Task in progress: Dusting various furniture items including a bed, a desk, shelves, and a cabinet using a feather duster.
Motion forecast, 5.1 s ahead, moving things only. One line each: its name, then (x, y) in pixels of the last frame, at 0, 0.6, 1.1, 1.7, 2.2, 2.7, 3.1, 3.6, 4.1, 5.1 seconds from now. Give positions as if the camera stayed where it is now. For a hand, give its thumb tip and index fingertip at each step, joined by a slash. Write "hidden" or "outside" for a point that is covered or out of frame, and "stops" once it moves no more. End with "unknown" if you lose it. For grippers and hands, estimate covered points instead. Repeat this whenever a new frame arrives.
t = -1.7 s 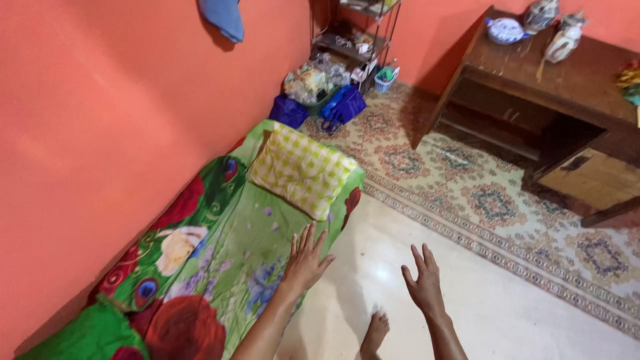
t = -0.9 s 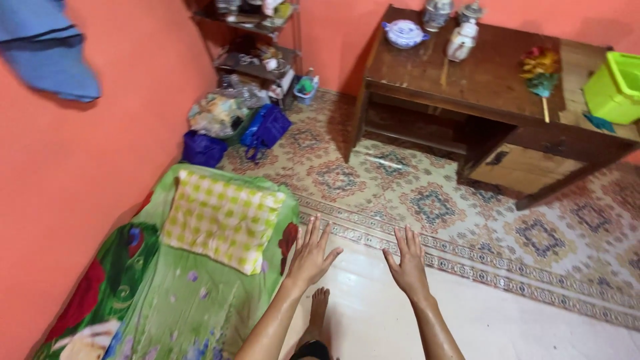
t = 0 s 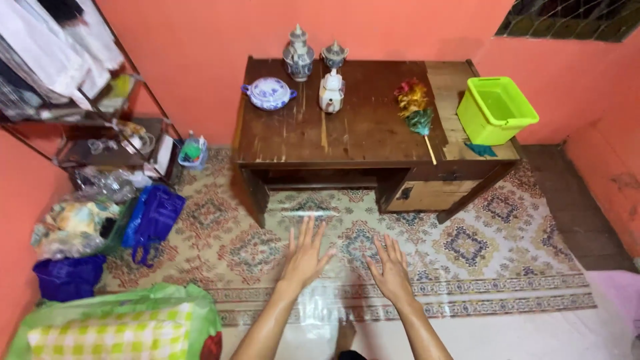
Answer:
multicolored feather duster: (417, 114) (417, 114) (417, 114) (418, 116) (377, 67) (250, 115) (188, 133) (134, 84) (83, 29) (58, 40)
left hand: (336, 253)/(324, 225) (378, 175)/(368, 158) (396, 139)/(389, 124) (381, 131)/(366, 120) (334, 137)/(314, 131) (248, 168)/(226, 163) (199, 177)/(176, 178) (144, 147)/(121, 149) (117, 124)/(95, 125) (79, 136)/(62, 133)
right hand: (368, 263)/(375, 240) (401, 192)/(408, 174) (415, 148)/(424, 133) (426, 150)/(427, 148) (389, 117)/(384, 111) (293, 141)/(288, 145) (238, 151)/(233, 154) (187, 108)/(180, 104) (139, 70)/(130, 57) (98, 82)/(86, 68)

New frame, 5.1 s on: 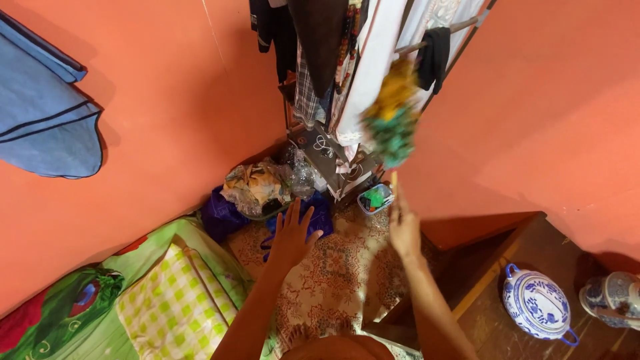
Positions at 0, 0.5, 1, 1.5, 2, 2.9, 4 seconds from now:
multicolored feather duster: (393, 120) (391, 127) (391, 138) (378, 153) (414, 147) (434, 57) (382, 140)
left hand: (322, 230)/(313, 208) (331, 227)/(320, 204) (333, 229)/(323, 204) (334, 230)/(324, 205) (401, 139)/(392, 106) (391, 57)/(397, 24) (379, 87)/(386, 74)
right hand: (390, 209)/(393, 184) (397, 210)/(398, 189) (394, 215)/(395, 198) (389, 222)/(389, 205) (419, 224)/(421, 207) (429, 170)/(434, 146) (380, 216)/(386, 199)

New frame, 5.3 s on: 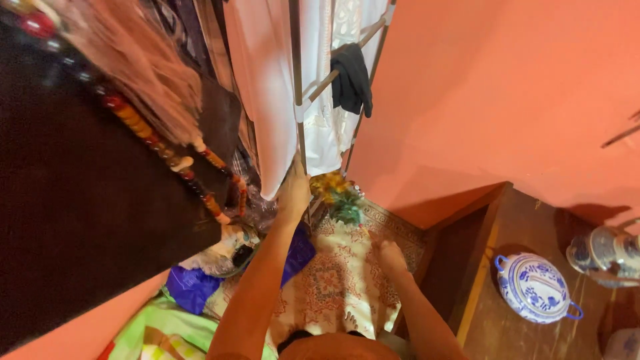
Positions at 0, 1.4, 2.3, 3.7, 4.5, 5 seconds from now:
multicolored feather duster: (340, 199) (362, 181) (400, 87) (347, 194) (316, 213) (344, 202)
left hand: (309, 175)/(296, 151) (320, 184)/(320, 172) (346, 165)/(342, 141) (302, 140)/(308, 119) (299, 201)/(307, 180) (315, 212)/(315, 191)
right hand: (373, 248)/(374, 250) (402, 218)/(405, 213) (407, 171)/(407, 153) (373, 238)/(365, 224) (321, 279)/(324, 252) (348, 264)/(351, 247)

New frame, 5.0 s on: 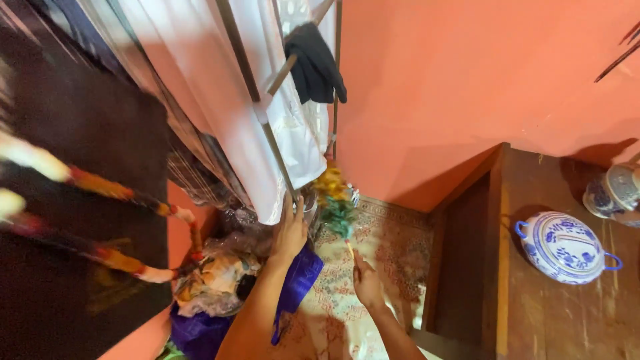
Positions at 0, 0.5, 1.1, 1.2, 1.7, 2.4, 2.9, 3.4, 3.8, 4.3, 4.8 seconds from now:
multicolored feather duster: (335, 201) (328, 186) (341, 175) (327, 180) (341, 167) (336, 183) (332, 190) (319, 232) (327, 214) (349, 202) (337, 175)
left hand: (305, 220)/(301, 196) (313, 224)/(303, 206) (311, 230)/(302, 211) stops
right hand: (356, 267)/(355, 247) (335, 235)/(336, 219) (347, 227)/(348, 213) (340, 229)/(340, 215) (345, 213)/(347, 201) (342, 227)/(337, 230) (341, 230)/(343, 216) (333, 266)/(326, 252) (338, 255)/(334, 240) (350, 228)/(352, 220) (342, 210)/(343, 202)

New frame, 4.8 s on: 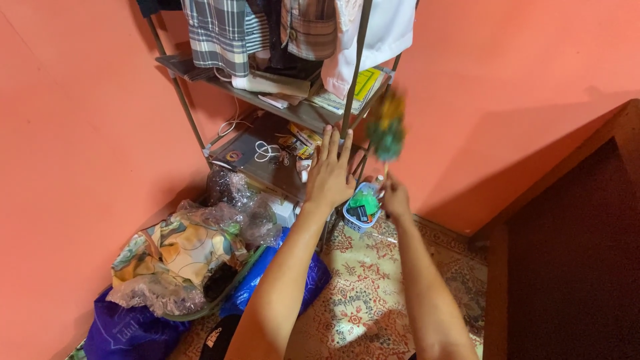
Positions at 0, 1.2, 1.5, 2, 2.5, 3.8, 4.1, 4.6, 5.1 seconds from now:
multicolored feather duster: (387, 130) (339, 222) (375, 204) (377, 182) (335, 218) (332, 221) (349, 234) (340, 224) (346, 217)
left hand: (350, 178)/(350, 132) (337, 210)/(326, 173) (337, 220)/(328, 180) (336, 217)/(328, 180) (331, 217)/(331, 181) (319, 240)/(303, 219) (318, 238)/(305, 213) (329, 261)/(326, 252) (338, 268)/(336, 263)
right hand: (386, 180)/(387, 173) (359, 292)/(355, 266) (387, 266)/(383, 245) (385, 246)/(382, 221) (325, 284)/(332, 258) (321, 286)/(318, 281) (340, 292)/(335, 283) (326, 293)/(323, 288) (330, 277)/(331, 269)

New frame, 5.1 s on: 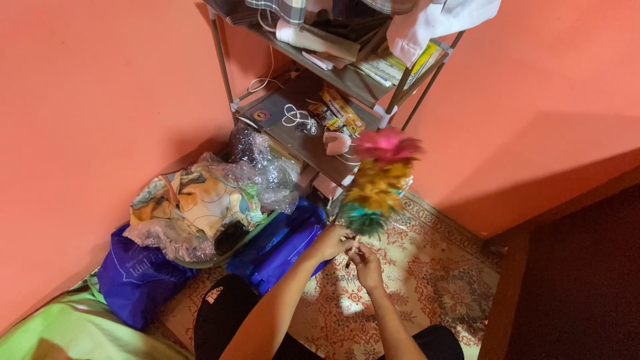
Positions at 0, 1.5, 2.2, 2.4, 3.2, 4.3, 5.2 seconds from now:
multicolored feather duster: (374, 195) (313, 163) (311, 160) (279, 153) (330, 190) (356, 231) (349, 230)
left hand: (359, 245)/(356, 239) (297, 224)/(303, 193) (300, 223)/(304, 192) (285, 217)/(282, 188) (329, 214)/(324, 201) (331, 231)/(323, 211) (337, 230)/(328, 210)
right hand: (347, 252)/(349, 244) (359, 267)/(354, 260) (357, 268)/(351, 260) (357, 269)/(352, 262) (373, 261)/(368, 249) (414, 272)/(396, 253) (356, 283)/(351, 278)

